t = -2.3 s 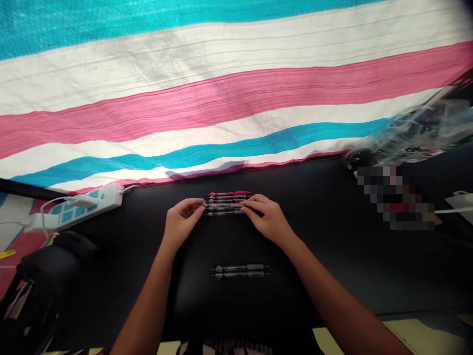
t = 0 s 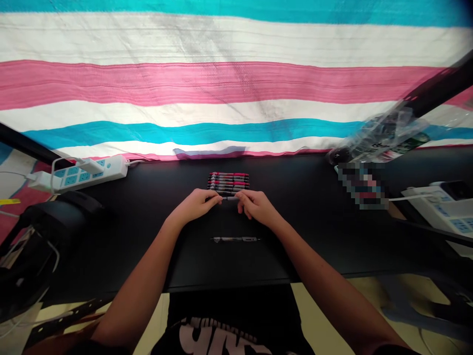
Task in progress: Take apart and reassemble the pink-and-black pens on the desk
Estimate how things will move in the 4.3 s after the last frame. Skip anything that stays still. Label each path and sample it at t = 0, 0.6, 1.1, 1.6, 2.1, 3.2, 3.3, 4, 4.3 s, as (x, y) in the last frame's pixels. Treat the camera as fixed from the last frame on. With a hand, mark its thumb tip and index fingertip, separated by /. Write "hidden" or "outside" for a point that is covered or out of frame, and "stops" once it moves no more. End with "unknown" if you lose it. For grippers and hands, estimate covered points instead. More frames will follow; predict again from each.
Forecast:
left hand: (221, 198)/(220, 205) (223, 196)/(218, 211) (222, 199)/(218, 209) (221, 208)/(219, 207) (212, 200)/(214, 200) (219, 203)/(217, 211) stops
right hand: (235, 197)/(236, 203) (237, 199)/(241, 204) (235, 202)/(238, 199) (235, 200)/(239, 197) (253, 179)/(255, 183) (240, 192)/(241, 193) (239, 193)/(239, 194) (237, 198)/(241, 198) (240, 191)/(242, 194)

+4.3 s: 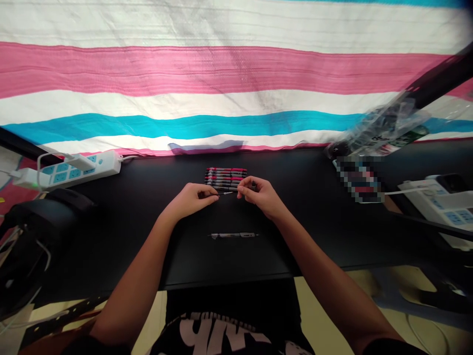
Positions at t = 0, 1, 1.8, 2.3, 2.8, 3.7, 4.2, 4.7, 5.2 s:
right hand: (238, 187)/(240, 190) (236, 195)/(241, 193) (237, 192)/(234, 193) (235, 197)/(237, 197) (235, 195)/(239, 194) (236, 194)/(234, 196) (233, 196)/(232, 195) (258, 171)/(241, 181) (237, 192)/(239, 185)

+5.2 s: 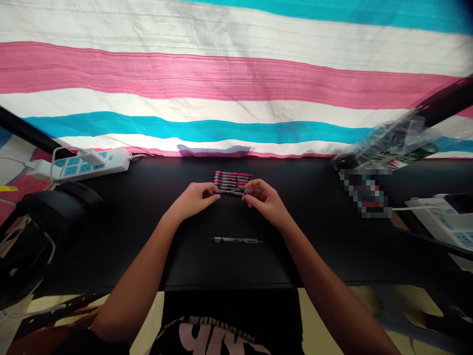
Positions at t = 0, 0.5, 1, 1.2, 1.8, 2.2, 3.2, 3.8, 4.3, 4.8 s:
left hand: (220, 196)/(218, 196) (220, 196)/(218, 198) (220, 198)/(219, 199) (222, 199)/(221, 200) (219, 199)/(224, 197) (221, 196)/(223, 196) (218, 191)/(223, 174) (221, 191)/(225, 188) (224, 202)/(226, 197) (223, 202)/(227, 198)
right hand: (244, 196)/(246, 189) (243, 197)/(247, 192) (243, 196)/(244, 192) (240, 196)/(240, 194) (239, 198)/(241, 195) (237, 202)/(235, 197) (238, 200)/(238, 197) (241, 197)/(238, 194) (239, 200)/(238, 196) (239, 201)/(240, 194)

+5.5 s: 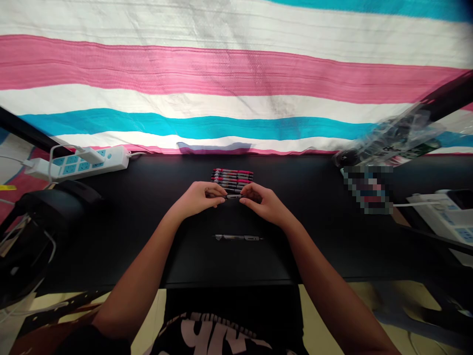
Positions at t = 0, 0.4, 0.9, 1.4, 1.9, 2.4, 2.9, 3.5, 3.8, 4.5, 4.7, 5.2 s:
grey-grip black pen: (231, 196) (232, 198) (223, 185) (200, 185) (197, 184) (196, 183) (193, 181) (189, 178) (187, 177) (196, 182) (198, 182) (209, 189)
left hand: (226, 201)/(226, 197) (227, 203)/(226, 199) (213, 173)/(218, 174) (181, 166)/(182, 182) (174, 168)/(177, 184) (172, 168)/(176, 183) (168, 169)/(175, 181) (163, 167)/(170, 180) (162, 167)/(169, 180) (172, 169)/(176, 183) (173, 169)/(179, 184) (187, 172)/(189, 189)
right hand: (241, 199)/(242, 198) (240, 199)/(243, 204) (240, 196)/(246, 207) (240, 199)/(243, 205) (239, 199)/(242, 205) (238, 203)/(243, 208) (238, 208)/(243, 210) (238, 209)/(243, 211) (238, 209)/(242, 210) (239, 208)/(241, 210) (239, 207)/(242, 209) (231, 209)/(233, 209)

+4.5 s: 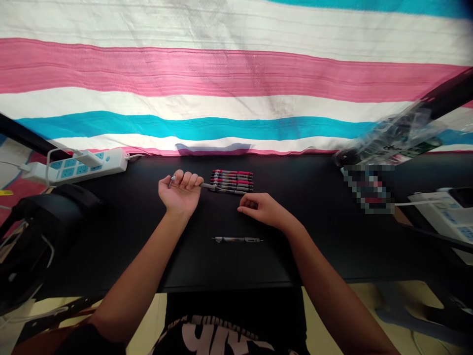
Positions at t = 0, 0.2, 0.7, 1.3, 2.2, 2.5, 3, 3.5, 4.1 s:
grey-grip black pen: (194, 183) (197, 184) (208, 191) (220, 197) (229, 193) stops
grey-grip black pen: (238, 240) (238, 240) (238, 240) (238, 240) (238, 240) (238, 240) (238, 240) (235, 229) (230, 200)
left hand: (170, 171)/(175, 185) (171, 171)/(178, 186) (185, 174)/(188, 191) (209, 173)/(203, 194) (211, 192)/(213, 190) (213, 193)/(212, 191) (216, 195)/(215, 193) (235, 230)/(233, 230) (228, 203)/(228, 206)
right hand: (239, 209)/(241, 211) (239, 209)/(242, 211) (231, 210)/(233, 211) (230, 206)/(229, 208) (243, 196)/(243, 198) (245, 196)/(243, 196) (245, 195)/(244, 192) (246, 192)/(244, 194) (238, 203)/(240, 200)

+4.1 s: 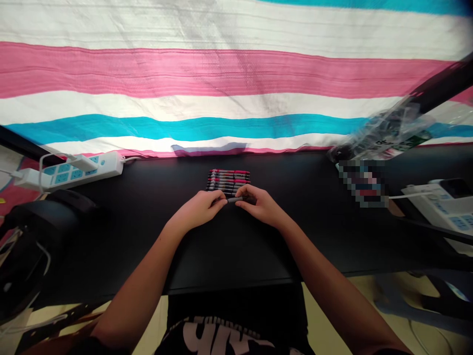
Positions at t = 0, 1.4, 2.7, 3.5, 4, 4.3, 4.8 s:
grey-grip black pen: (228, 200) (226, 196) (226, 198) (222, 194) (222, 193) (203, 189) (200, 183)
left hand: (226, 203)/(226, 206) (221, 201)/(222, 204) (221, 200)/(219, 205) (218, 198)/(219, 200) (218, 199)/(218, 201) (207, 191)/(205, 191) (205, 184)/(207, 182)
right hand: (236, 203)/(237, 199) (248, 185)/(250, 185) (244, 188)/(251, 192) (244, 186)/(245, 189) (241, 191)/(243, 191) stops

